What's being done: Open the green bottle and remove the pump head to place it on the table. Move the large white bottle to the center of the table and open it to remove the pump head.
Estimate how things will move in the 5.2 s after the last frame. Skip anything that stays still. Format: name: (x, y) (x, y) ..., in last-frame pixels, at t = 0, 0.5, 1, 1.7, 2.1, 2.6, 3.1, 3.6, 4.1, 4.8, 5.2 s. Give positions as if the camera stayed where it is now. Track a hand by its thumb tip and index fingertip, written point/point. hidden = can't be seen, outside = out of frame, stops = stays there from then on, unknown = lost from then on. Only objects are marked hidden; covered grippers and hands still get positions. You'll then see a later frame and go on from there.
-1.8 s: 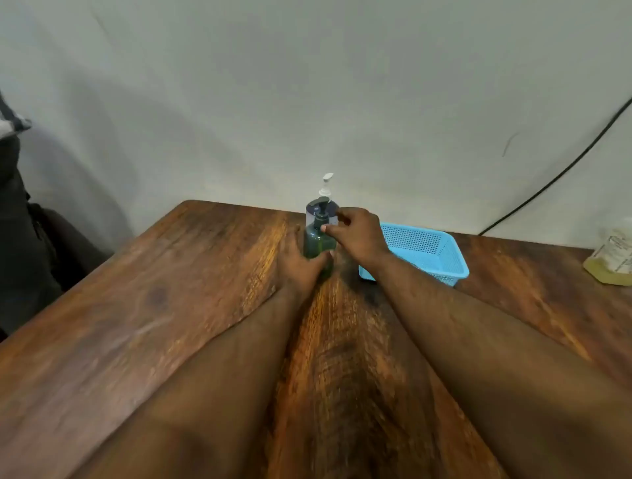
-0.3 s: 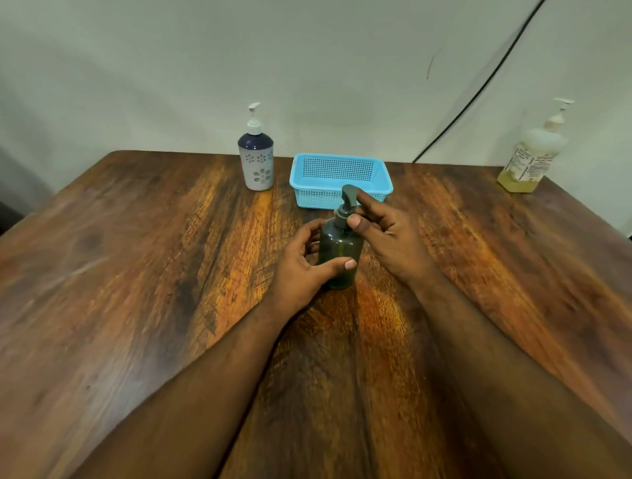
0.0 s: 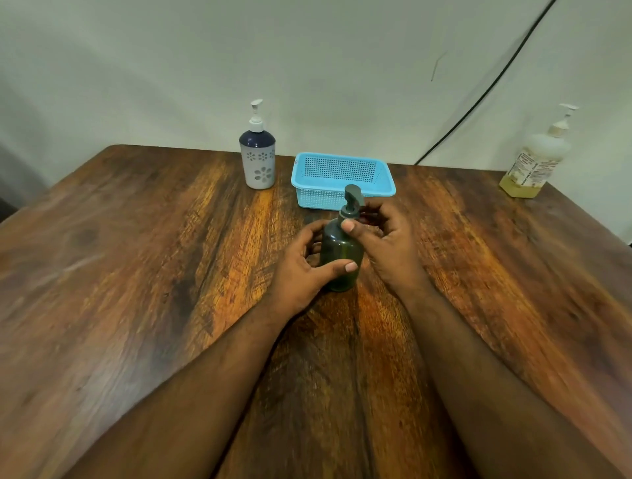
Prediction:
dark green pump head with yellow tube: (351, 205) (347, 208) (352, 203) (353, 202) (373, 150) (321, 134) (273, 284) (273, 287) (273, 272) stops
left hand: (350, 266)/(332, 225) (348, 268)/(331, 224) (349, 268)/(332, 226) (347, 269)/(334, 226) (348, 269)/(333, 224) (337, 267)/(314, 216) (226, 255)/(224, 229) (227, 252)/(230, 237) (339, 140)/(344, 116) (487, 219)/(486, 194) (482, 228)/(476, 213)
right hand: (345, 222)/(351, 201) (351, 220)/(347, 196) (342, 221)/(353, 182) (355, 218)/(356, 165) (377, 166)/(388, 109) (325, 153)/(315, 86) (271, 287)/(256, 285) (278, 288)/(264, 289) (400, 179)/(373, 160) (525, 202)/(522, 187) (524, 184)/(547, 178)

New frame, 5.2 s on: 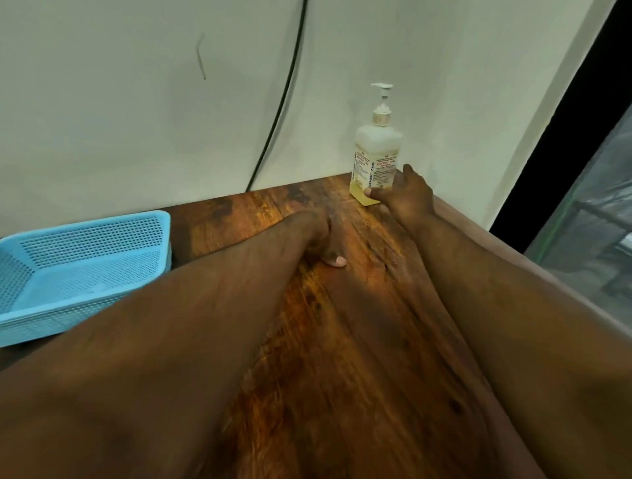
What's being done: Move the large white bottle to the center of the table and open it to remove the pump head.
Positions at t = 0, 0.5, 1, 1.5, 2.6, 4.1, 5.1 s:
large white labeled bottle: (374, 164) (380, 159) (298, 307) outside outside outside outside
white pump head with tube: (382, 110) (394, 98) (294, 195) (145, 391) (103, 411) (103, 409) (68, 420)
right hand: (365, 192)/(389, 177) (362, 183)/(397, 162) (271, 382)/(335, 280) outside/(238, 437) (59, 473)/(157, 374) (81, 448)/(96, 370) (45, 470)/(59, 338)

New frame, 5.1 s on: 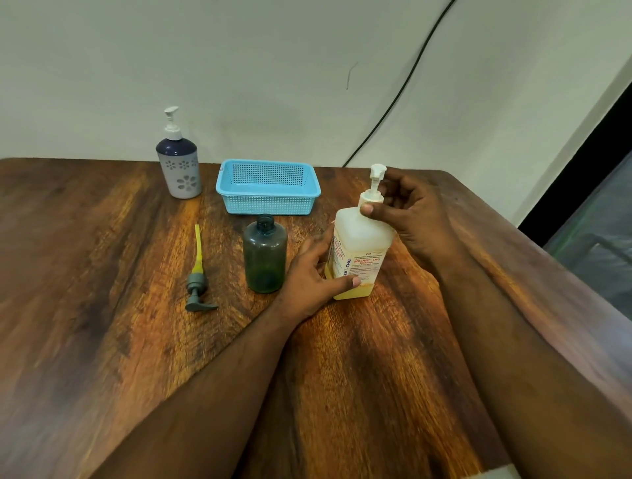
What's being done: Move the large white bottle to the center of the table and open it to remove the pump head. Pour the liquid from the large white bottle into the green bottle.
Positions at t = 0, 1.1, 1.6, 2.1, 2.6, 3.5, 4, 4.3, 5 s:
large white labeled bottle: (358, 252) (354, 249) (349, 247) (349, 245) (348, 244) (348, 246) (346, 245) (347, 246) (348, 256)
white pump head with tube: (373, 195) (390, 151) (403, 134) (406, 121) (450, 94) (407, 250) (391, 279) (388, 287) (388, 287)
left hand: (358, 280)/(332, 220) (353, 265)/(334, 223) (344, 264)/(336, 228) (370, 268)/(326, 210) (365, 273)/(322, 210) (362, 274)/(321, 212) (362, 275)/(324, 212) (359, 275)/(323, 209) (277, 245)/(223, 203)
right hand: (364, 207)/(374, 172) (382, 161)/(390, 132) (385, 143)/(404, 99) (388, 129)/(411, 83) (428, 107)/(464, 54) (401, 258)/(400, 250) (407, 289)/(394, 280) (386, 244)/(383, 227) (341, 267)/(351, 215)

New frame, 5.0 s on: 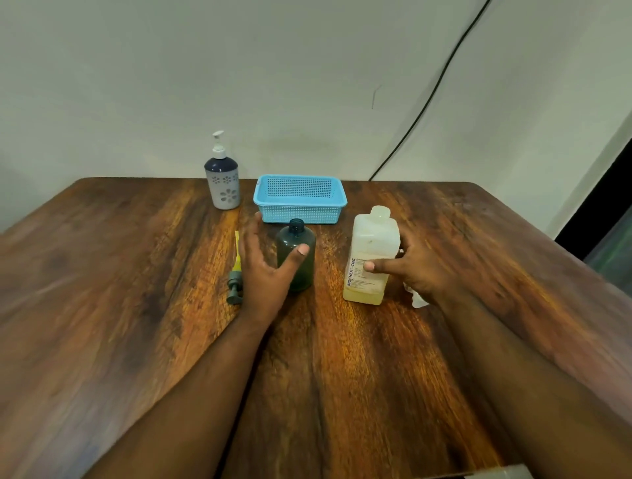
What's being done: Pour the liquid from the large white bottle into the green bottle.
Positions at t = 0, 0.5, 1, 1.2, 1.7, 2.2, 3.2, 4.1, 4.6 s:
large white labeled bottle: (371, 258) (354, 220) (343, 215) (340, 213) stops
left hand: (307, 246)/(262, 209) (311, 260)/(286, 216) (310, 258)/(288, 213) (310, 257)/(289, 211) (309, 259)/(288, 213) (309, 259)/(287, 212) (309, 264)/(283, 221) stops
right hand: (364, 266)/(375, 221) (332, 241)/(349, 197) (330, 236)/(336, 188) (333, 237)/(335, 187) (334, 239)/(333, 190) stops

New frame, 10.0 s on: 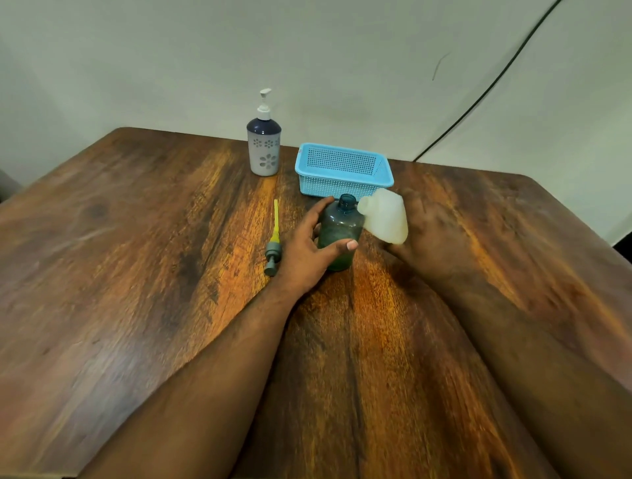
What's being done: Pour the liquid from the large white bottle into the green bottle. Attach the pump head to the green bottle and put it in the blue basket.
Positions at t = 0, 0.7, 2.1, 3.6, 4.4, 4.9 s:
dark green translucent bottle: (340, 233) (340, 234) (341, 228) (312, 238) stops
dark green pump head with yellow tube: (273, 249) (273, 249) (275, 251) (316, 190) stops
large white labeled bottle: (393, 218) (406, 225) stops
left hand: (358, 243)/(332, 197) (355, 246)/(334, 196) (236, 217)/(240, 206) (309, 245)/(306, 210) (308, 243)/(299, 209) (309, 244)/(298, 212)
right hand: (380, 242)/(399, 191) (378, 220)/(432, 199) (276, 266)/(268, 255) (307, 187)/(310, 185) (315, 211)/(318, 189) (305, 210)/(307, 189)

